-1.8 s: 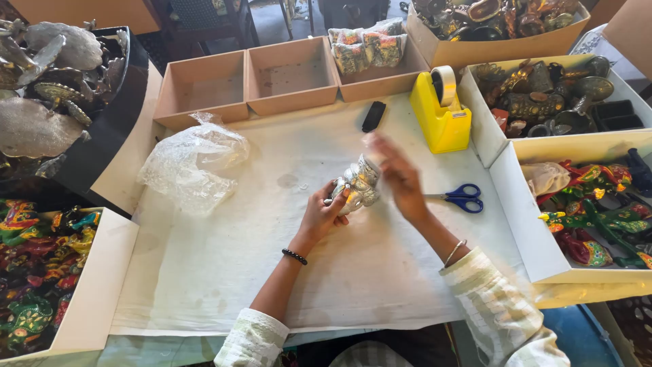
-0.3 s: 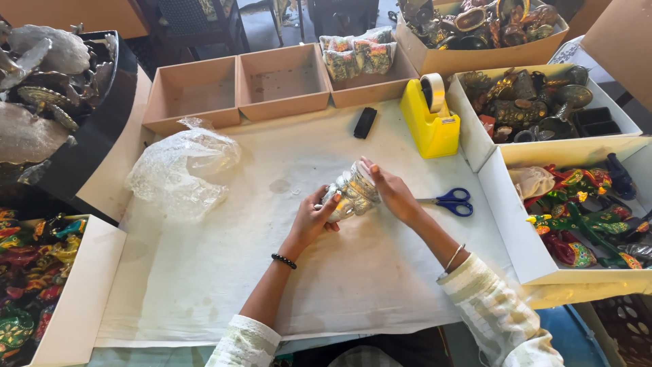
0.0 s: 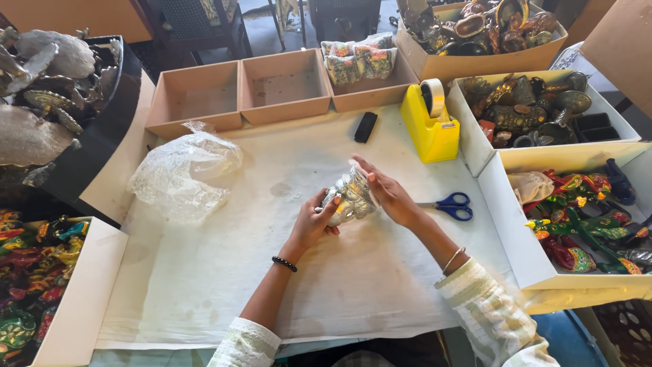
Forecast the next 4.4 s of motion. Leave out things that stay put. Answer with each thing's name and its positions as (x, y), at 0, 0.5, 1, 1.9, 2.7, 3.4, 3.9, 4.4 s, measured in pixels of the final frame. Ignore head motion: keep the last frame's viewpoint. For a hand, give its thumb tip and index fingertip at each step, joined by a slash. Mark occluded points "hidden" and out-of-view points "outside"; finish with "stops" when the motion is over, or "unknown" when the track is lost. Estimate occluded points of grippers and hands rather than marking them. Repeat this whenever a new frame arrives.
small pale pink cloth: (360, 171) (363, 174) (362, 181) (365, 171) (366, 175) (368, 171) (367, 168) (392, 165)
right hand: (371, 174)/(356, 158) (376, 177)/(353, 156) (370, 182)/(352, 157) (371, 180)/(367, 193) (372, 180)/(366, 195) (373, 176)/(368, 192) (374, 176)/(359, 166) (396, 163)/(400, 134)

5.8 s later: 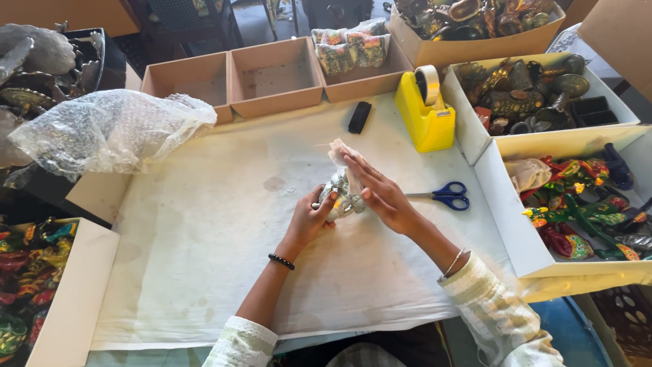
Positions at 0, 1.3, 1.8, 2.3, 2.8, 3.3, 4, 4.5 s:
small pale pink cloth: (344, 156) (343, 149) (357, 155) (362, 159) (366, 168) (365, 164) (347, 149) (349, 153)
left hand: (335, 193)/(339, 190) (333, 190)/(338, 191) (334, 190)/(339, 190) (334, 189)/(339, 189) (336, 191)/(339, 190) (336, 193)/(338, 192) (327, 187)/(337, 192) (298, 179)/(336, 186)
right hand: (364, 192)/(347, 155) (360, 174)/(348, 151) (375, 162)/(358, 154) (384, 159)/(362, 157) (384, 164)/(366, 165) (379, 174)/(367, 163) (360, 188)/(355, 155) (364, 185)/(342, 172)

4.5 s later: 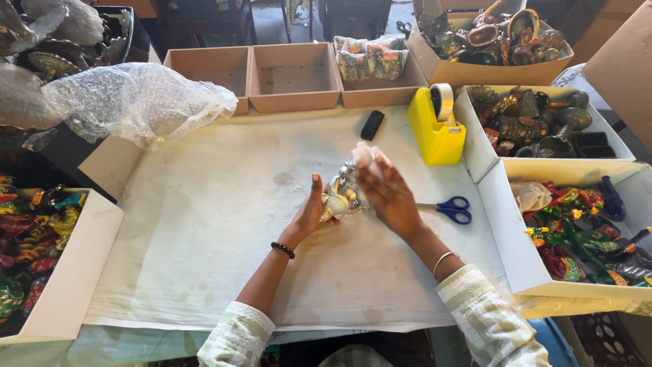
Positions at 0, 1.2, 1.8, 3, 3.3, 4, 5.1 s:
silver metal figurine: (342, 193) (350, 188) (367, 200) (358, 213) (347, 234) (347, 185) (346, 173)
small pale pink cloth: (366, 157) (388, 220) (393, 193) (373, 180) (350, 199) (359, 171) (356, 171)
left hand: (313, 177)/(346, 189) (335, 186)/(336, 200) (371, 230)/(361, 193) (344, 195)/(341, 203) (304, 138)/(301, 145) (295, 45)/(290, 47) (300, 49)/(297, 50)
right hand: (376, 190)/(358, 174) (379, 184)/(371, 185) (402, 174)/(380, 170) (386, 174)/(370, 182) (351, 182)/(359, 202) (357, 153)/(364, 169) (354, 155)/(361, 171)

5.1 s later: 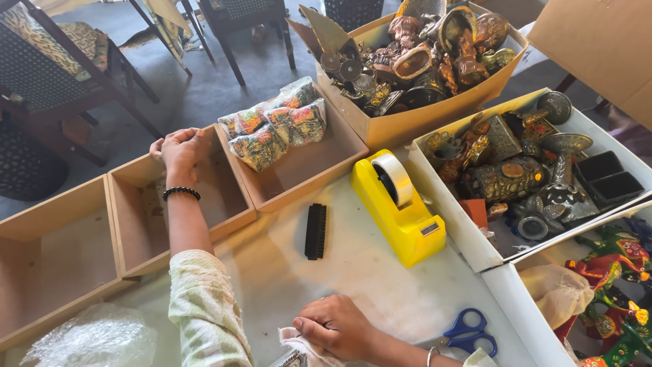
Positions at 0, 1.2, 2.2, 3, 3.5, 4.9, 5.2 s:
silver metal figurine: (291, 360) outside outside outside outside outside outside
small pale pink cloth: (306, 347) (332, 302) (325, 301) (318, 297) (314, 295) (287, 324) outside
clear bubble wrap: (92, 342) (92, 342) (92, 342) (92, 342) (92, 342) outside outside
left hand: (201, 129)/(198, 130) (70, 271)/(61, 248) outside outside outside (49, 236)/(37, 213) outside
right hand: (297, 323)/(315, 335) (337, 279)/(343, 298) (322, 282)/(323, 287) (316, 279)/(314, 280) (312, 277)/(310, 278) (280, 297)/(283, 298) outside

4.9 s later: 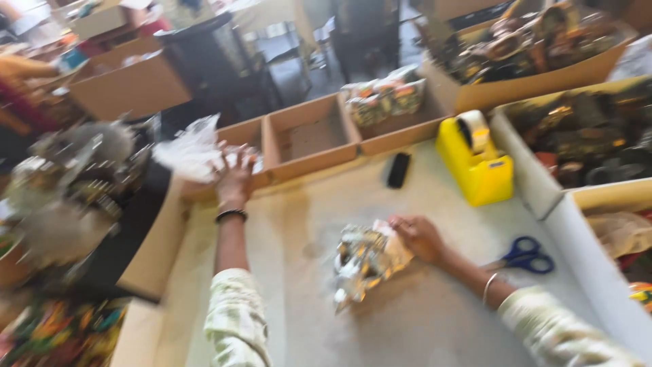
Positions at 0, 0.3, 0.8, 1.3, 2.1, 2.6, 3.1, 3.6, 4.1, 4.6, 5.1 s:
silver metal figurine: (362, 261) (264, 330) outside (99, 322) outside outside outside (319, 311) (318, 293) (317, 308) (347, 294)
small pale pink cloth: (393, 245) (317, 290) (218, 360) (237, 240) (331, 218) (171, 228) (263, 261) (338, 259) (362, 290) (338, 318) (341, 285)
clear bubble wrap: (199, 151) (74, 219) outside (50, 227) (155, 240) (175, 231) (191, 247) stops
black brush: (397, 170) (397, 170) (397, 170) (397, 170) (327, 187) (186, 266) stops
left hand: (251, 163)/(248, 148) (150, 227)/(121, 212) (16, 297)/(13, 286) (63, 291)/(64, 285) (188, 297)/(165, 278) (220, 288)/(186, 261) (228, 326)/(204, 295) (357, 320)/(342, 285) (336, 301)/(305, 268) (336, 309)/(318, 288) (354, 302)/(330, 289)
right hand: (392, 220)/(391, 228) (309, 267)/(314, 273) (206, 334)/(217, 337) (233, 220)/(237, 223) (307, 202)/(312, 190) (129, 220)/(113, 199) (248, 247)/(247, 244) (352, 254)/(337, 248) (387, 292)/(360, 284) (329, 308)/(317, 282) (313, 254)/(332, 256)

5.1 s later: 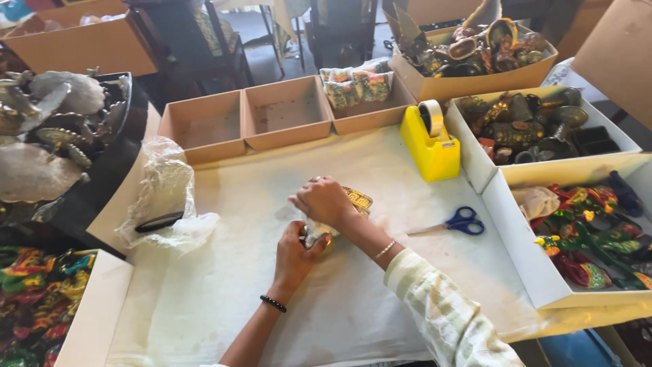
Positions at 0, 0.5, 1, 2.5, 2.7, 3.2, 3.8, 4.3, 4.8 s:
silver metal figurine: (334, 214) (329, 211) (330, 211) (337, 220) (336, 227) (348, 221) stops
small pale pink cloth: (318, 227) hidden hidden (434, 201) (420, 210) (388, 230) (389, 218) (372, 198) (373, 213)
blue-handled scissors: (454, 222) (454, 222) (459, 223) hidden (482, 228) stops
left hand: (330, 239)/(308, 231) (329, 236)/(310, 224) (327, 235)/(308, 223) (328, 245)/(313, 219) (331, 250)/(323, 221) stops
right hand: (292, 200)/(309, 203) (353, 235)/(327, 218) (399, 264)/(370, 240) (442, 184)/(424, 170) (357, 204)/(344, 195) (381, 190)/(360, 189) (398, 223)/(387, 215) (380, 208)/(372, 193) (387, 214)/(373, 208)

